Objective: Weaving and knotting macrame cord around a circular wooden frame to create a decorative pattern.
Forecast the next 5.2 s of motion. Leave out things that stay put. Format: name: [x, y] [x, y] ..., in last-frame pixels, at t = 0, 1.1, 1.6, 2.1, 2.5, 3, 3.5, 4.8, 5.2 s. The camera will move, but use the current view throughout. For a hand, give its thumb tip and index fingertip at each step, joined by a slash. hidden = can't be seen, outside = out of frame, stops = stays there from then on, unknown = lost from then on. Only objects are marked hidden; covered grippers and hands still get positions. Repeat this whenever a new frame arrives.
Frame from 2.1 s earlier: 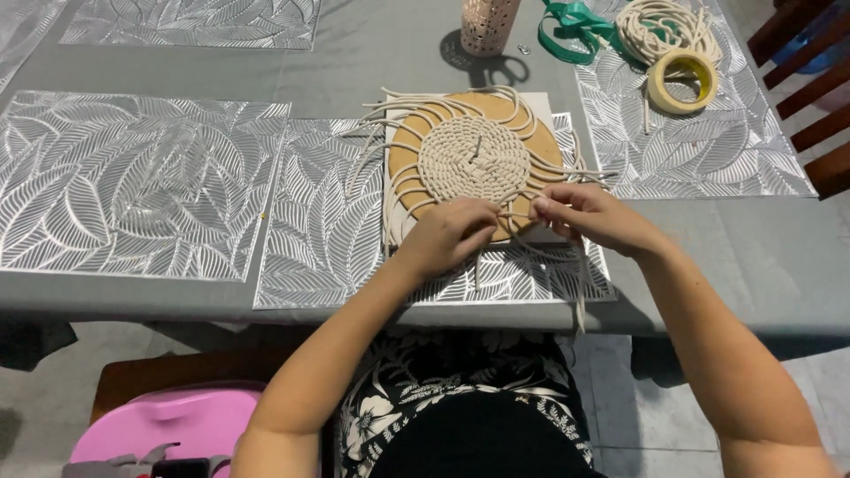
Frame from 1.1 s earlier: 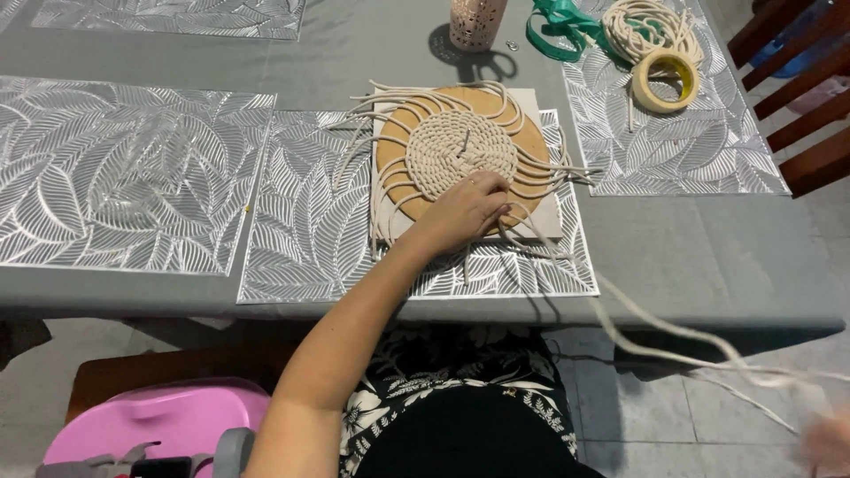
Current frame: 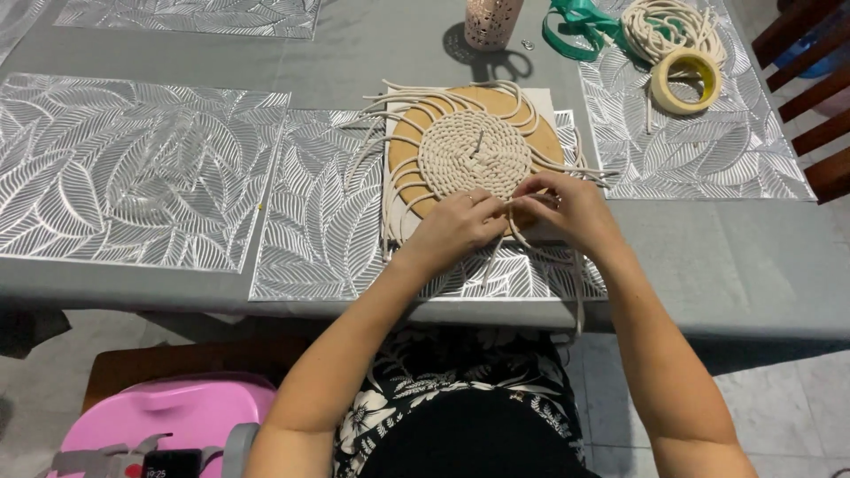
long cream working cords: [545, 210] [558, 224] [564, 229] [559, 202] [562, 207] [595, 156] [570, 162] [507, 206] [511, 195]
left hand: [501, 224]/[505, 218] [530, 210]/[524, 208] [524, 184]/[527, 170] [503, 218]/[510, 214] [513, 265]/[526, 225] [505, 275]/[520, 216] [429, 264]/[415, 223] [452, 218]/[439, 212] [444, 215]/[437, 210]
right hand: [514, 203]/[516, 190] [540, 222]/[533, 216] [534, 221]/[529, 214] [529, 210]/[533, 196] [520, 190]/[525, 178] [578, 154]/[572, 125] [537, 147]/[550, 124] [486, 212]/[487, 213] [490, 204]/[490, 198]

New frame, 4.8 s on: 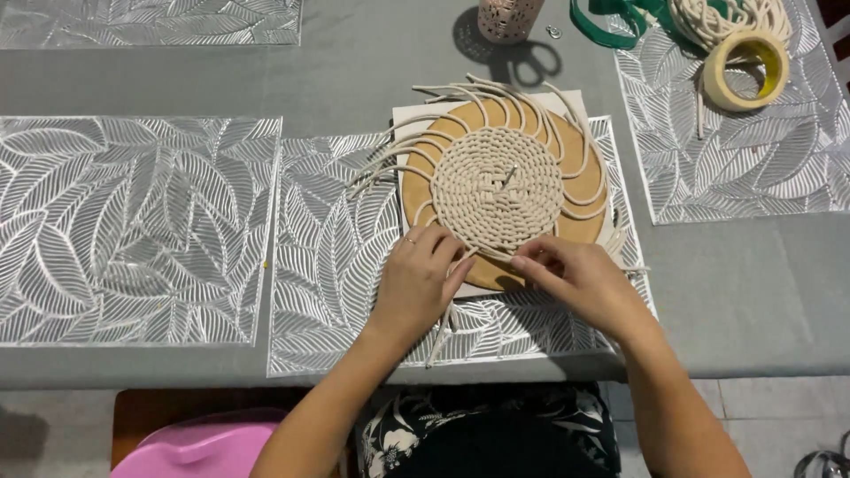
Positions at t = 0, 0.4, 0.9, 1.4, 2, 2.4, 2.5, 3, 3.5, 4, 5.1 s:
long cream working cords: [538, 262] [543, 248] [547, 264] [536, 266] [538, 261] [546, 258] [544, 250] [551, 259] [553, 264] [567, 257] [580, 245]
left hand: [475, 263]/[461, 254] [467, 260]/[459, 254] [456, 254]/[448, 250] [512, 257]/[507, 251] [490, 267]/[481, 265] [490, 359]/[476, 321] [503, 328]/[495, 291] [483, 265]/[484, 262] [516, 259]/[513, 254] [521, 273]/[535, 253] [487, 306]/[514, 281]
right hand: [513, 269]/[514, 264] [519, 257]/[519, 247] [538, 277]/[532, 266] [520, 281]/[531, 264] [534, 263]/[535, 258] [517, 259]/[538, 261] [515, 257]/[531, 257] [534, 263]/[530, 267] [564, 275]/[553, 273] [559, 279]/[547, 267] [553, 248]/[553, 220]

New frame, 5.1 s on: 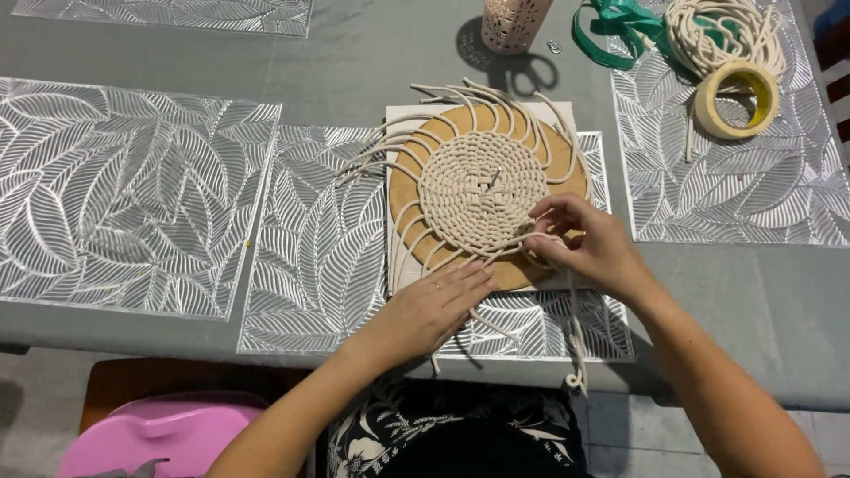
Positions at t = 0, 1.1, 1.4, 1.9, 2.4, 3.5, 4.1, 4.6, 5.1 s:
long cream working cords: [558, 244] [543, 256] [554, 256] [549, 256] [548, 257] [582, 373] [525, 232] [509, 279] [437, 233]
left hand: [470, 311]/[494, 285] [517, 265]/[522, 253] [527, 256]/[526, 244] [533, 247]/[536, 232] [500, 352]/[522, 340] [532, 250]/[527, 248] [544, 293]/[548, 292] [498, 289]/[521, 292] [365, 218]/[432, 184]
right hand: [531, 249]/[530, 220] [546, 263]/[538, 258] [552, 264]/[544, 253] [571, 269]/[539, 252] [553, 261]/[537, 250] outside [503, 230]/[491, 208] [514, 333]/[502, 318] [475, 332]/[458, 330]

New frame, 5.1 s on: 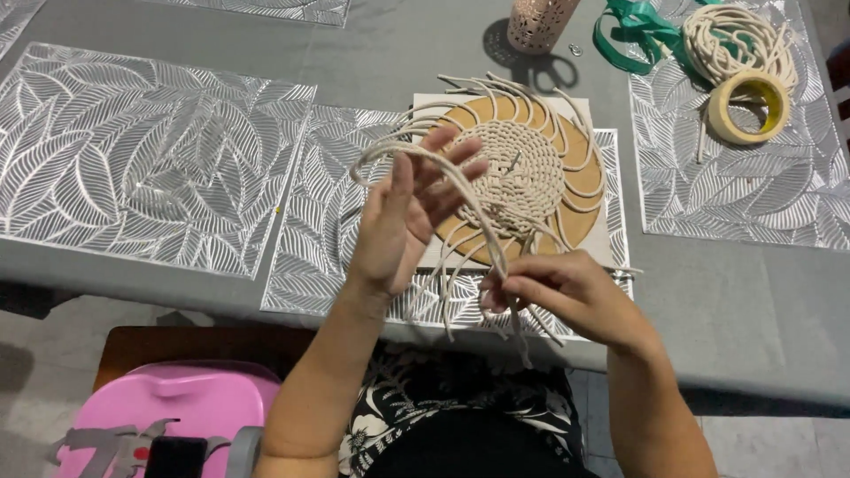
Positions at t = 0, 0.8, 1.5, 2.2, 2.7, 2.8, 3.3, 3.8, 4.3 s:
long cream working cords: [465, 193] [469, 221] [456, 180] [468, 208] [459, 199] [467, 201] [485, 184] [468, 218] [455, 207]
left hand: [403, 169]/[463, 148] [459, 185]/[490, 194] [452, 73]/[485, 84] [472, 99]/[513, 113] [486, 128]/[504, 143] [487, 126]/[502, 145] [488, 125]/[500, 136] [472, 93]/[488, 108] [468, 79]/[490, 96]
right hand: [494, 288]/[477, 288] [491, 288]/[491, 291] [484, 402]/[463, 371] [473, 324]/[462, 313] [485, 248]/[484, 218] [464, 223]/[466, 200] [482, 202]/[493, 207] [446, 366]/[438, 373] [477, 406]/[458, 384]

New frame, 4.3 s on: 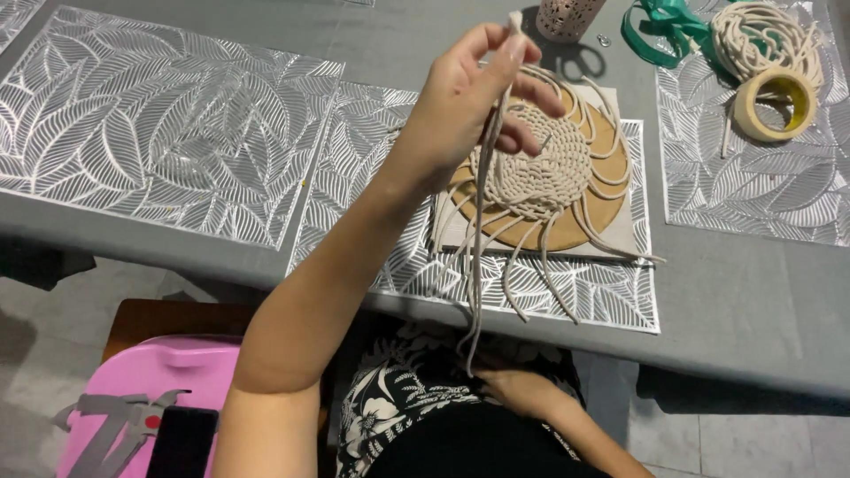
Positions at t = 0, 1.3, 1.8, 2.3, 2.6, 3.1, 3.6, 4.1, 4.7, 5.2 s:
long cream working cords: [482, 186] [539, 217] [509, 258] [526, 278] [509, 264] [543, 253] [580, 223] [584, 228] [590, 224] [802, 290]
left hand: [524, 43]/[539, 65] [540, 186]/[556, 203] [511, 144]/[529, 165] [494, 146]/[512, 164] [518, 161]/[534, 184] [556, 292]/[550, 309] [558, 226]/[551, 209] [553, 222]/[550, 210] [550, 219]/[549, 213] [555, 223]/[553, 221]
right hand: [487, 390]/[468, 369] [548, 229]/[547, 228] [521, 402]/[516, 412] [632, 477]/[628, 468] [605, 422]/[590, 398] [566, 216]/[522, 214] [580, 229]/[579, 239] [562, 207]/[560, 216] [602, 227]/[595, 254] outside

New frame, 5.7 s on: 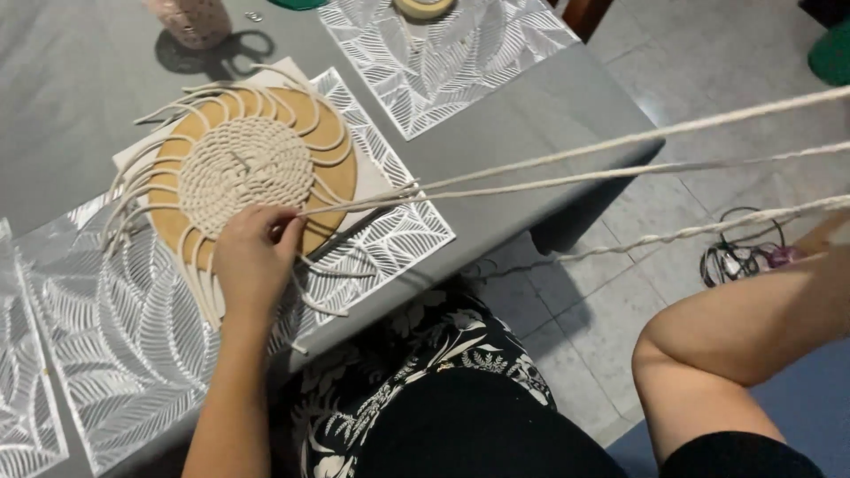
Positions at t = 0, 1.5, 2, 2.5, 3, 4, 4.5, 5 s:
long cream working cords: [558, 170] [375, 174] [489, 228] [429, 229] [428, 130] [359, 170] [338, 148] [355, 162]
left hand: [302, 224]/[299, 222] [262, 51]/[247, 128] [438, 169]/[428, 217] [582, 267]/[542, 262] [413, 239]/[426, 241] [311, 202]/[304, 203] [297, 204]/[302, 211] [332, 210]/[321, 213]

